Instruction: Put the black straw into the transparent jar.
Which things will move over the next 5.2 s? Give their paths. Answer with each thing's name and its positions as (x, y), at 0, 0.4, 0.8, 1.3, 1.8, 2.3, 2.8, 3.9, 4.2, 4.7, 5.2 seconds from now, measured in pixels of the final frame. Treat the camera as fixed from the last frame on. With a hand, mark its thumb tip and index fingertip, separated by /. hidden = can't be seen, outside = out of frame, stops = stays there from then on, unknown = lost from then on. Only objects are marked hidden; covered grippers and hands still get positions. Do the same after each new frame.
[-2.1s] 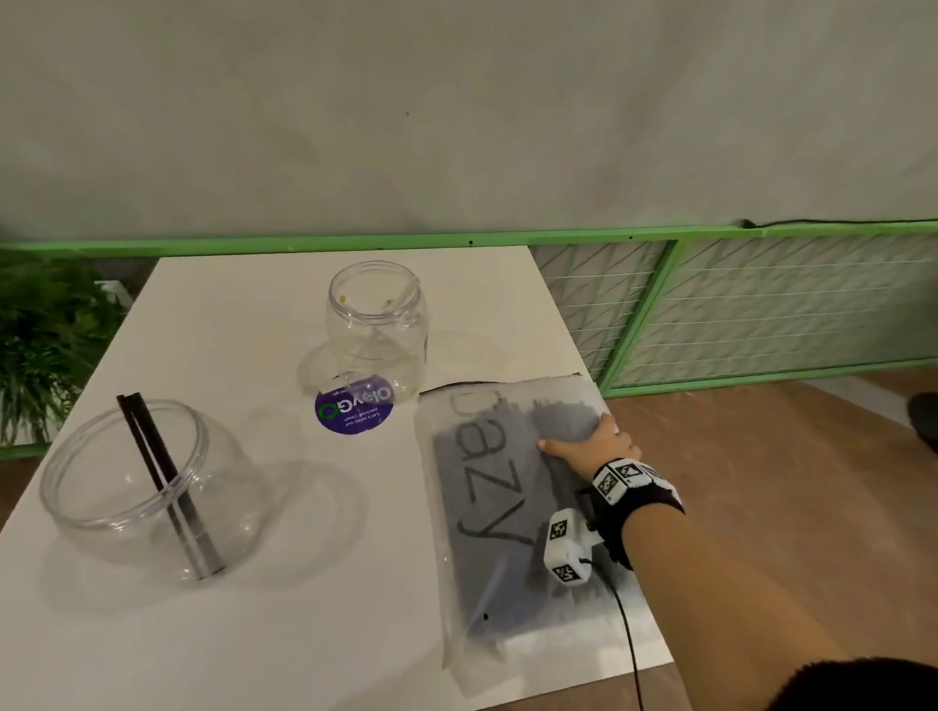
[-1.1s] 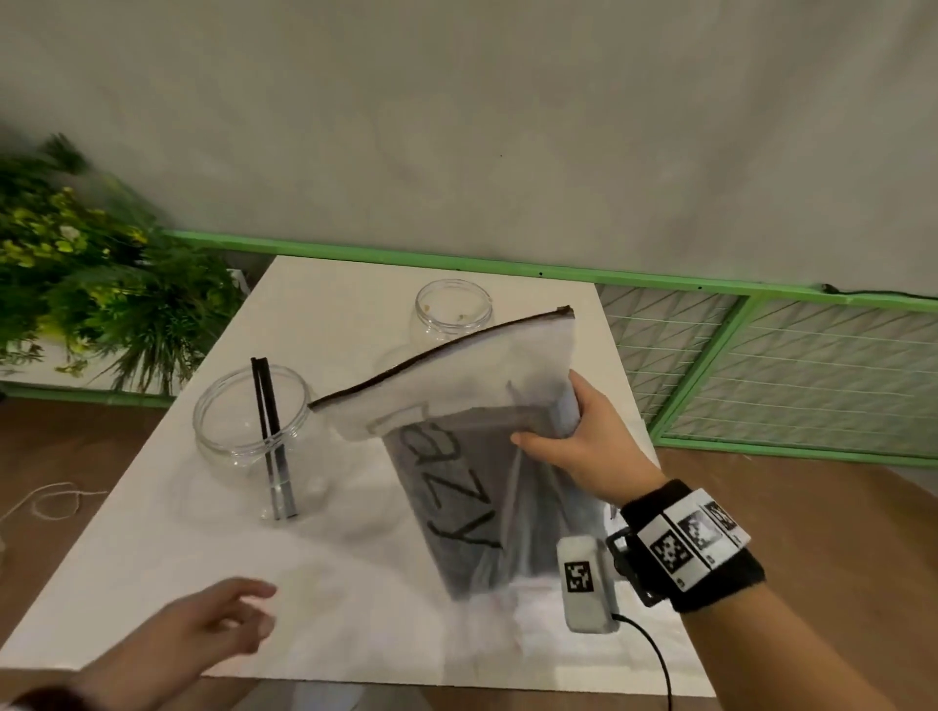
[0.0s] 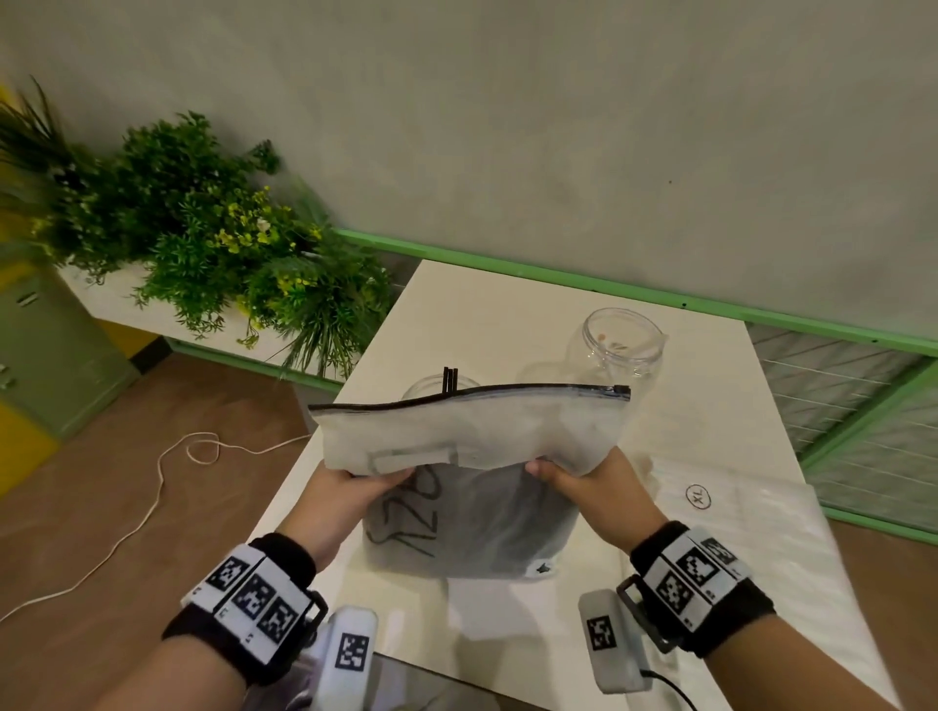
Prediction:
frosted plastic zip bag: (472, 481) (475, 482) (469, 486) (500, 499) (502, 493) (481, 491) (499, 509) (511, 540) (504, 554) (505, 557) (510, 561)
bundle of black straws: hidden hidden hidden hidden hidden hidden hidden (459, 473) (471, 489) (485, 501) (490, 501)
left hand: (418, 469)/(407, 437) (367, 417)/(380, 426) (327, 399)/(324, 407) (544, 396)/(544, 343) (530, 382)/(521, 382) (320, 393)/(319, 383) (455, 429)/(451, 418) (480, 503)/(453, 391) (494, 509)/(464, 386) (487, 527)/(463, 409) (496, 520)/(465, 437)
right hand: (531, 463)/(535, 435) (560, 427)/(558, 426) (621, 386)/(603, 385) (594, 396)/(601, 400) (617, 387)/(624, 393) (633, 373)/(639, 375) (606, 385)/(607, 390) (543, 489)/(557, 481) (514, 482)/(571, 508) (551, 525)/(574, 518) (593, 513)/(536, 487)

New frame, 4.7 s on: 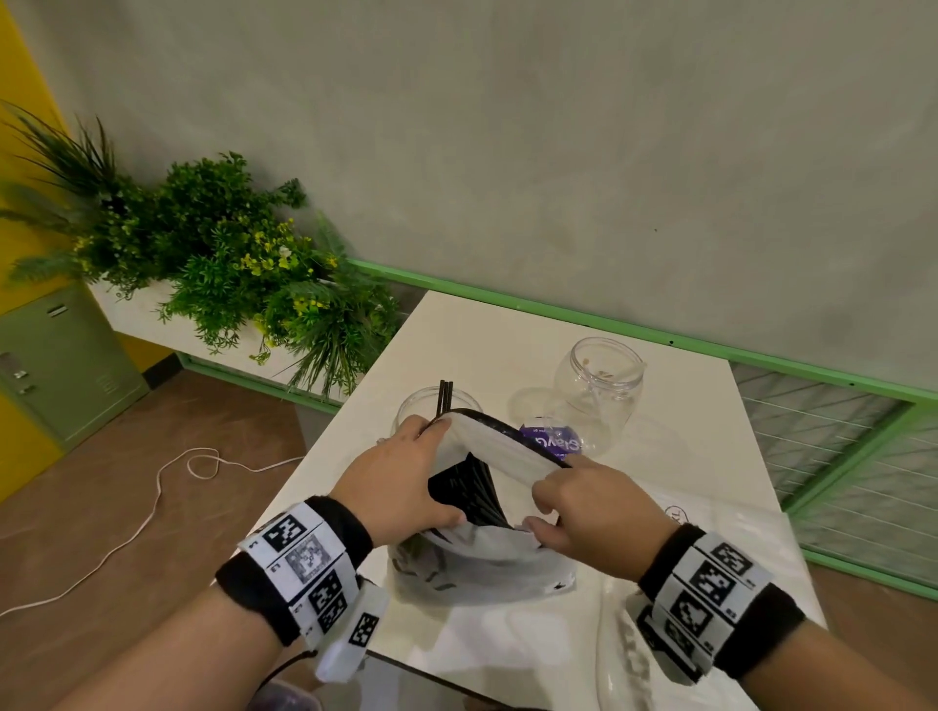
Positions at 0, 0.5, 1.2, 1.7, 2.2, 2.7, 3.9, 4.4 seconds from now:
frosted plastic zip bag: (484, 542) (489, 548) (488, 559) (462, 582) (481, 594) (478, 570) (464, 578) (456, 587)
bundle of black straws: (469, 491) (474, 494) (481, 510) (481, 527) (496, 521) (483, 504) (474, 498) (462, 514)
left hand: (469, 513)/(454, 409) (478, 509)/(455, 436) (475, 484)/(438, 511) (461, 464)/(451, 490) (497, 502)/(489, 452) (432, 535)/(447, 502) (449, 533)/(454, 452) (437, 538)/(450, 451)
right hand: (526, 515)/(548, 513) (565, 507)/(516, 485) (551, 514)/(525, 507) (477, 592)/(481, 479) (494, 539)/(501, 517) (502, 543)/(501, 469) (457, 541)/(499, 450) (454, 557)/(454, 456)

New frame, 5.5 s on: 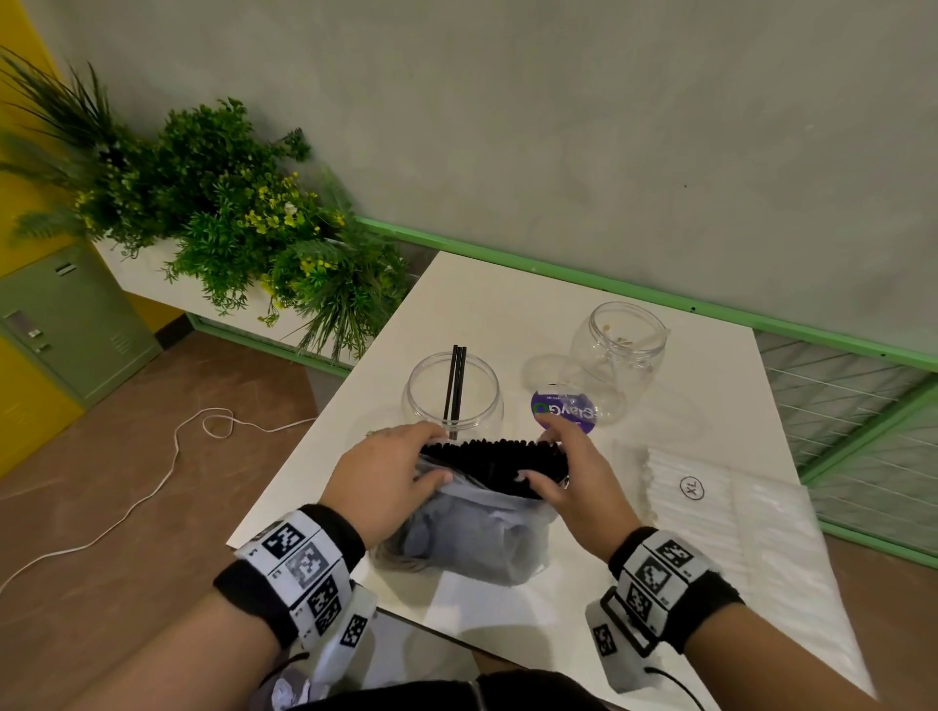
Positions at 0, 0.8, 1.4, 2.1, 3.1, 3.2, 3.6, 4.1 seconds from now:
bundle of black straws: (498, 463) (487, 451) (475, 462) (471, 456) (460, 466) (461, 465) (447, 464) (447, 454)
left hand: (451, 467)/(449, 431) (444, 435)/(427, 398) (416, 427)/(422, 442) (421, 504)/(426, 454) (455, 502)/(449, 439) (450, 500)/(443, 443) (427, 492)/(438, 449) (423, 481)/(417, 450)
right hand: (520, 473)/(534, 419) (474, 457)/(480, 429) (452, 480)/(460, 426) (463, 462)/(465, 433) (441, 477)/(454, 449) (445, 467)/(460, 447) (429, 467)/(438, 443) (432, 464)/(448, 411)

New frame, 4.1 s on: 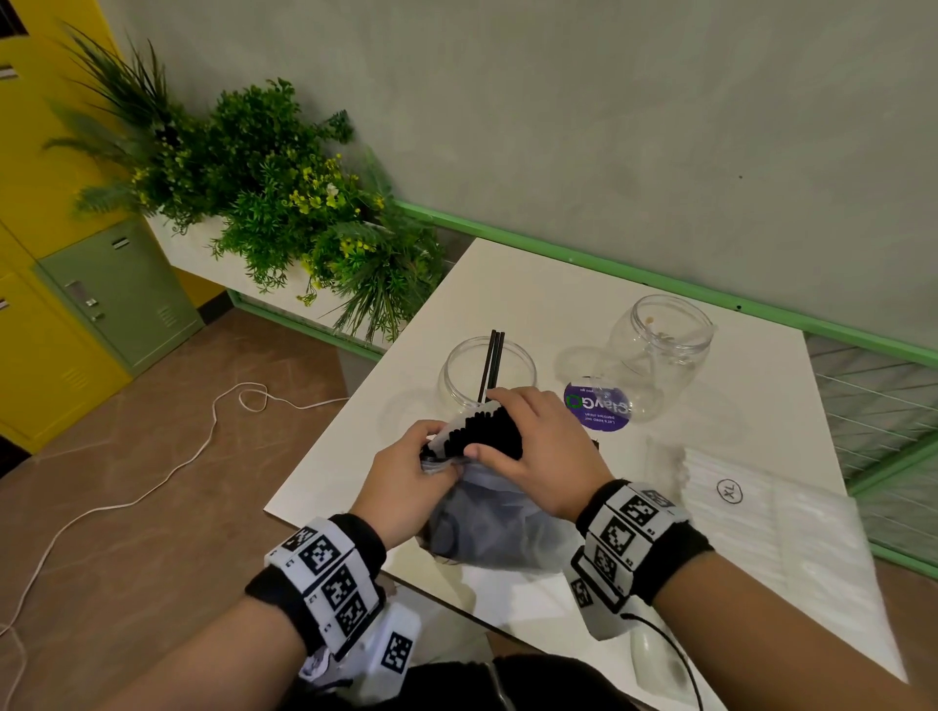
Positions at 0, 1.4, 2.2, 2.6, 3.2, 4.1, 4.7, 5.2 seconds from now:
frosted plastic zip bag: (495, 520) (497, 520) (493, 515) (500, 504) (506, 506) (507, 503) (509, 501) (508, 512)
bundle of black straws: (485, 437) (484, 435) (484, 431) (491, 435) (500, 435) (503, 433) (504, 419) (531, 423)
left hand: (460, 462)/(455, 430) (465, 471)/(462, 437) (472, 459)/(460, 414) (461, 459)/(452, 417) (466, 453)/(458, 406) (442, 467)/(462, 421) (448, 460)/(462, 441) (499, 520)/(487, 483)
right hand: (470, 445)/(486, 395) (483, 446)/(482, 380) (455, 437)/(467, 394) (476, 418)/(476, 408) (476, 440)/(482, 420) (495, 417)/(486, 399) (505, 431)/(504, 412) (526, 504)/(525, 472)

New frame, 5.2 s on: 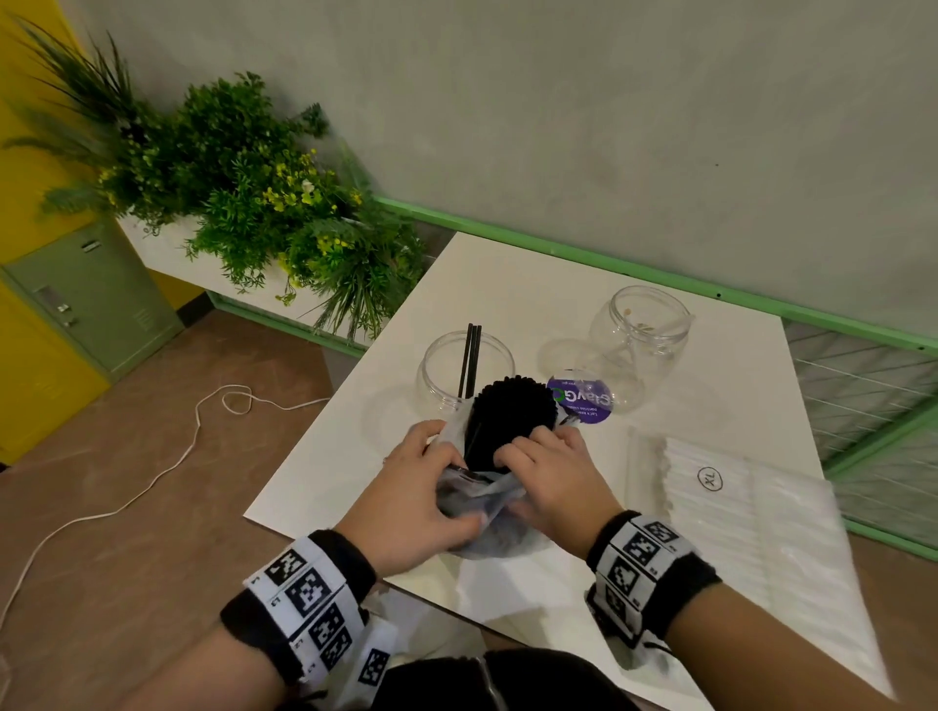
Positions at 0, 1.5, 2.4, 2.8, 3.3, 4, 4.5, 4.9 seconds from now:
frosted plastic zip bag: (487, 510) (506, 501) (499, 521) (518, 509) (522, 506) (495, 507) (501, 505) (506, 503)
bundle of black straws: (509, 419) (514, 424) (514, 426) (529, 430) (536, 430) (543, 414) (536, 420) (532, 418)
left hand: (476, 519)/(464, 482) (474, 488)/(462, 479) (486, 505)/(493, 455) (488, 485)/(490, 450) (488, 480)/(488, 445) (481, 477)/(494, 443) (473, 496)/(490, 473) (462, 495)/(473, 490)
right hand: (506, 501)/(504, 470) (521, 478)/(526, 429) (495, 487)/(501, 461) (567, 420)/(584, 358) (588, 414)/(577, 384) (492, 505)/(502, 449) (530, 510)/(528, 508) (514, 478)/(527, 442)

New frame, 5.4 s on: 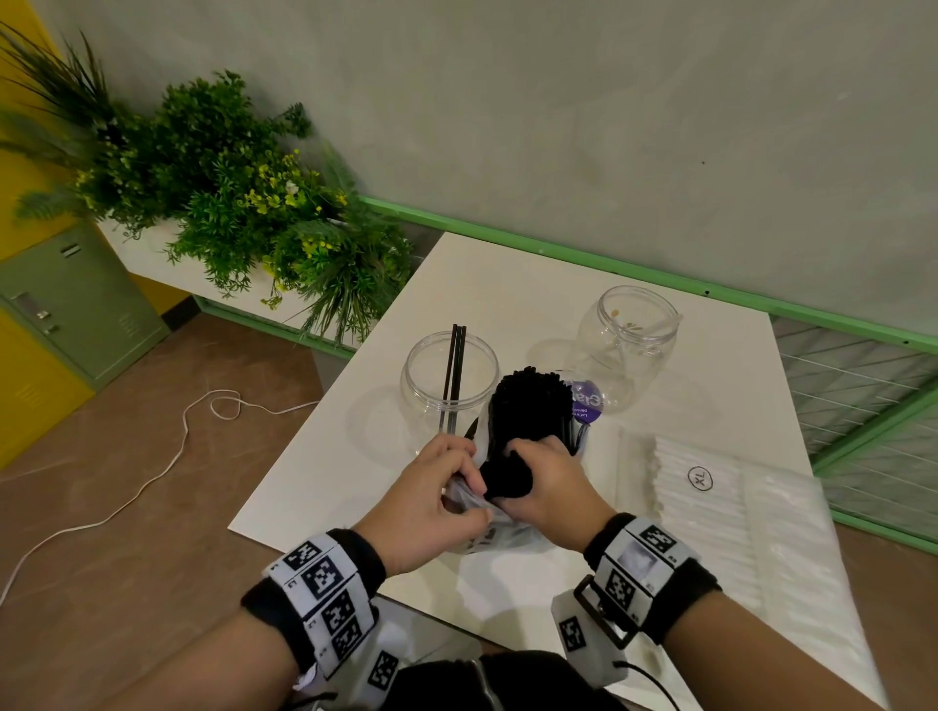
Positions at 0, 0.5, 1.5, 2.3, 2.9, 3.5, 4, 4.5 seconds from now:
left hand: (490, 514)/(480, 496) (475, 489)/(496, 454) (468, 495)/(482, 467) (485, 512)/(479, 497) (454, 495)/(464, 481) (475, 489)/(465, 480) (473, 468)/(453, 473) (461, 485)/(455, 482)
right hand: (487, 500)/(500, 464) (518, 458)/(530, 409) (479, 539)/(477, 471) (505, 501)/(509, 521) (499, 507)/(514, 452) (481, 512)/(507, 466) (484, 520)/(495, 486) (530, 457)/(546, 424)

